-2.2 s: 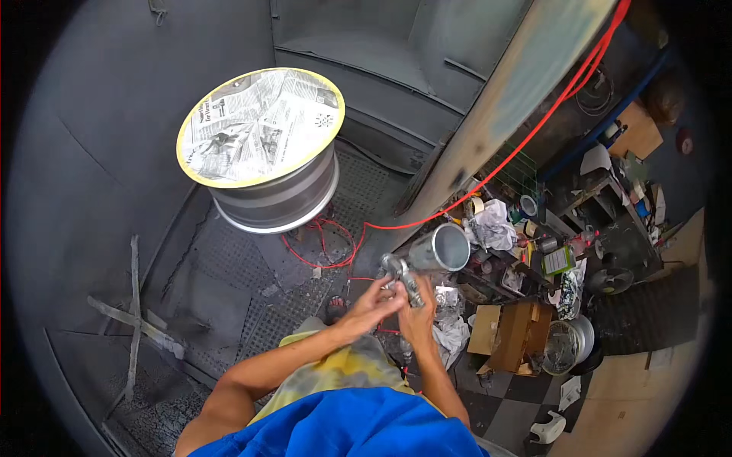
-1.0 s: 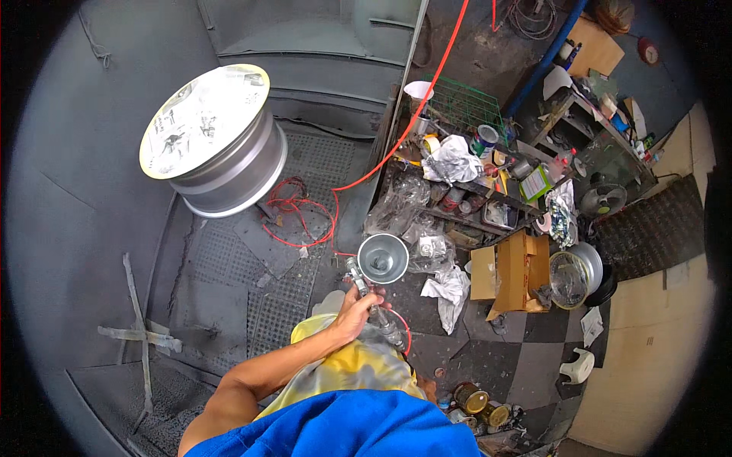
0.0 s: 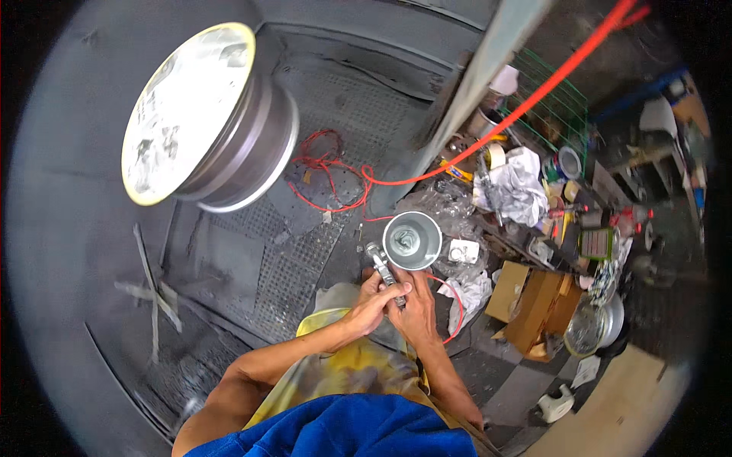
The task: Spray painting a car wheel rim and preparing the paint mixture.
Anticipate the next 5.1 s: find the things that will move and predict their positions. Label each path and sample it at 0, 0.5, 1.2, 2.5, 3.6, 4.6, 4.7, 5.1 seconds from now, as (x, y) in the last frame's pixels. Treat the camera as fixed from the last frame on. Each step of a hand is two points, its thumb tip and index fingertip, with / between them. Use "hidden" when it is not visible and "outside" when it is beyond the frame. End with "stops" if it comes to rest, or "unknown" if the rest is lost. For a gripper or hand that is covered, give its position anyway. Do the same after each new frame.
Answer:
metal spray gun with cup: (395, 260) (420, 243) (361, 198) (316, 195) (354, 148) (305, 165) (306, 163) (355, 126)
red air hose: (368, 179) (368, 179) (361, 220) (180, 232) stops
left hand: (404, 286)/(404, 270) (431, 302)/(420, 271) (397, 260)/(403, 256) (180, 227)/(159, 196) unknown
right hand: (387, 292)/(394, 268) (415, 280)/(413, 254) (362, 228)/(359, 208) (317, 236)/(318, 211) (342, 179)/(350, 160) (306, 201)/(313, 182) (304, 201)/(311, 181) (345, 158)/(353, 144)

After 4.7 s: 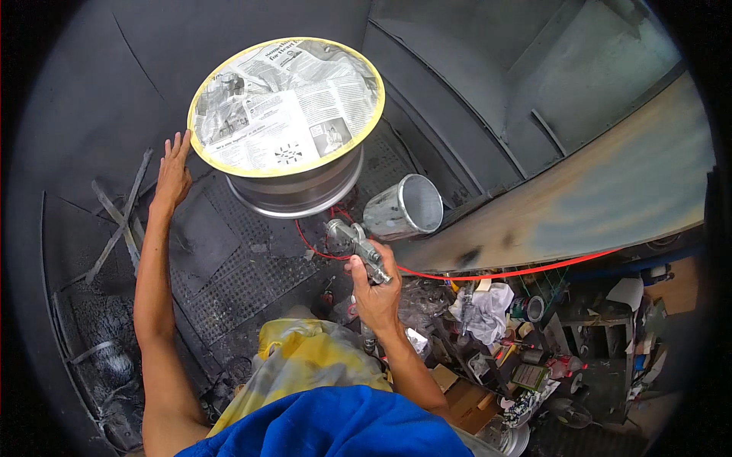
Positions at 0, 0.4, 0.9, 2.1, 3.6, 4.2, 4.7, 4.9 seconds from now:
metal spray gun with cup: (372, 231) (417, 222) (380, 241) (401, 227) (370, 235) (376, 234) (370, 228) (368, 221)
wheel rim masked with newspaper: (288, 123) (290, 126) (285, 127) (293, 125) (297, 125) (298, 127) (294, 125) (305, 122)
left hand: (177, 172)/(187, 132) (174, 157)/(190, 121) (172, 127)/(192, 100) (184, 185)/(194, 148) (347, 88)/(367, 100) (158, 160)/(191, 147) (167, 159)/(185, 130) (184, 187)/(204, 153)
right hand: (356, 259)/(366, 245) (398, 242)/(407, 233) (365, 267)/(374, 256) (383, 256)/(392, 244) (343, 258)/(360, 245) (353, 258)/(368, 245) (349, 252)/(363, 240) (347, 243)/(360, 231)

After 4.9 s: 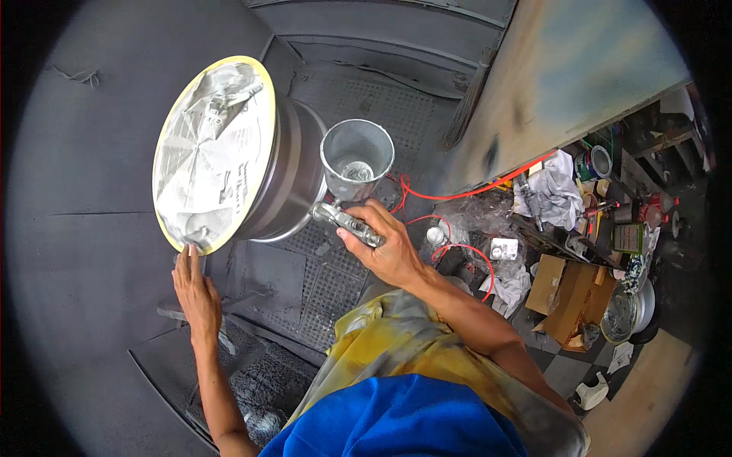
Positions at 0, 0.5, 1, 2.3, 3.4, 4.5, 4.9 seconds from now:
metal spray gun with cup: (349, 200) (356, 195) (383, 208) (417, 191) (357, 249) (393, 347) (387, 380)
wheel rim masked with newspaper: (233, 158) (233, 158) (235, 156) (233, 165) (230, 163) (250, 168) (250, 168)
left hand: (200, 280)/(190, 247) (209, 282)/(198, 245) (212, 266)/(203, 242) (206, 275)/(196, 253) (190, 251)/(194, 246) (299, 266)/(303, 277) (349, 340)/(340, 325)
right hand: (342, 237)/(348, 216) (349, 231)/(356, 208) (374, 246)/(382, 224) (398, 224)/(408, 209) (355, 279)/(361, 264) (375, 363)/(386, 349) (367, 390)/(383, 379)

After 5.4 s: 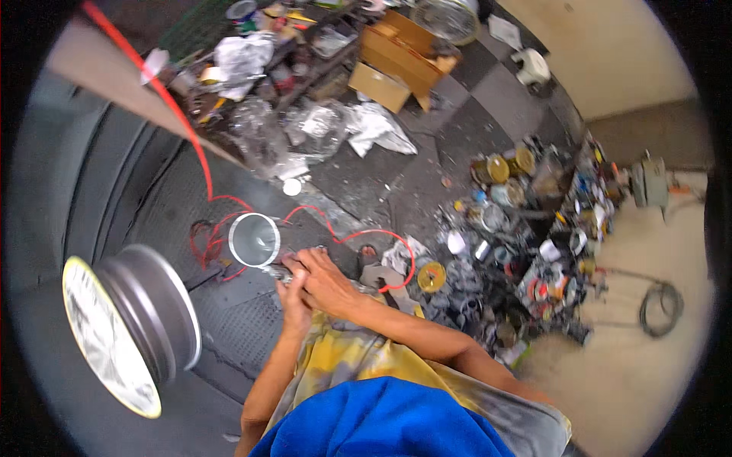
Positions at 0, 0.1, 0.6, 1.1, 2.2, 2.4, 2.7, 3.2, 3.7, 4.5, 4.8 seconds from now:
metal spray gun with cup: (269, 260) (261, 245) (283, 193) (338, 237) (327, 182) (322, 182) (322, 190) (333, 193) (354, 191) (404, 240) (403, 241)
red air hose: (212, 199) (212, 199) (212, 199) (212, 199) (254, 204) (246, 200) (243, 202) stops
left hand: (301, 272)/(291, 256) (287, 259)/(279, 242) (286, 209)/(290, 196) (349, 263)/(339, 237) (330, 201)/(314, 188) (326, 197)/(317, 188) (326, 198)/(328, 197) (338, 199)/(336, 196) (357, 210)/(358, 208) (390, 250)/(399, 240) (389, 250)/(396, 239)
right hand: (299, 289)/(293, 263) (308, 282)/(308, 260) (379, 317)/(382, 317) (397, 316)/(399, 317) (357, 228)/(356, 232) (347, 225)/(347, 228) (348, 223)/(347, 226) (356, 217)/(355, 220) (414, 237)/(417, 235) (464, 271)/(467, 275) (456, 272)/(458, 275)

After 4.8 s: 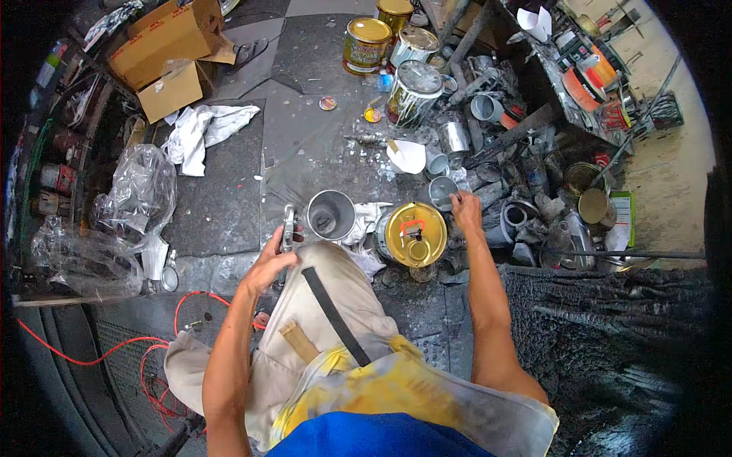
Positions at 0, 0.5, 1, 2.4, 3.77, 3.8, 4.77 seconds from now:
metal spray gun with cup: (309, 223) (314, 221) (307, 222) (372, 192) (361, 191) (358, 191) (332, 205)
grey paint mixing cup: (441, 192) (441, 192) (440, 190) (420, 170) (437, 177) (435, 176) (417, 183)
left hand: (297, 258)/(300, 231) (299, 258)/(302, 229) (296, 258)/(300, 231) (363, 218)/(349, 199) (352, 218)/(338, 198) (348, 219)/(334, 198) (327, 230)/(313, 213)
right hand: (449, 195)/(455, 197) (456, 193)/(462, 192) (424, 199)/(459, 171) (437, 170)/(418, 148) (433, 189)/(453, 154) (431, 190)/(453, 156) (393, 250)/(423, 222)

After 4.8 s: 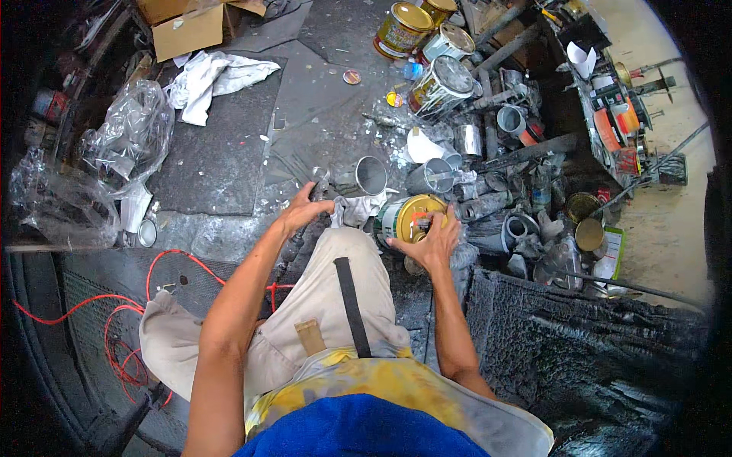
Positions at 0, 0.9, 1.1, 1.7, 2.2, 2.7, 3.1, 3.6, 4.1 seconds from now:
metal spray gun with cup: (341, 182) (355, 204) (352, 206) (354, 202) (332, 189) (335, 191) (331, 192) (368, 199) (350, 195)
green and white can with gold lid: (414, 223) (410, 244) (406, 252) (399, 239) (412, 234) (414, 241) stops
flat stirring stick: hidden hidden hidden hidden hidden (453, 176) (455, 176) (426, 189) (373, 191)
left hand: (332, 207)/(317, 187) (347, 224)/(327, 199) (346, 228)/(327, 201) (346, 223)/(328, 199) (325, 211)/(306, 192) (327, 215)/(312, 198) (326, 217)/(307, 196) (349, 217)/(332, 195) (336, 216)/(329, 193)
right hand: (396, 240)/(430, 217) (414, 257)/(399, 212) (410, 257)/(397, 216) (418, 257)/(422, 211) (411, 247)/(442, 223) (453, 173)/(464, 170) (455, 171)/(457, 173) (458, 186)/(455, 187) (385, 195)/(380, 187)

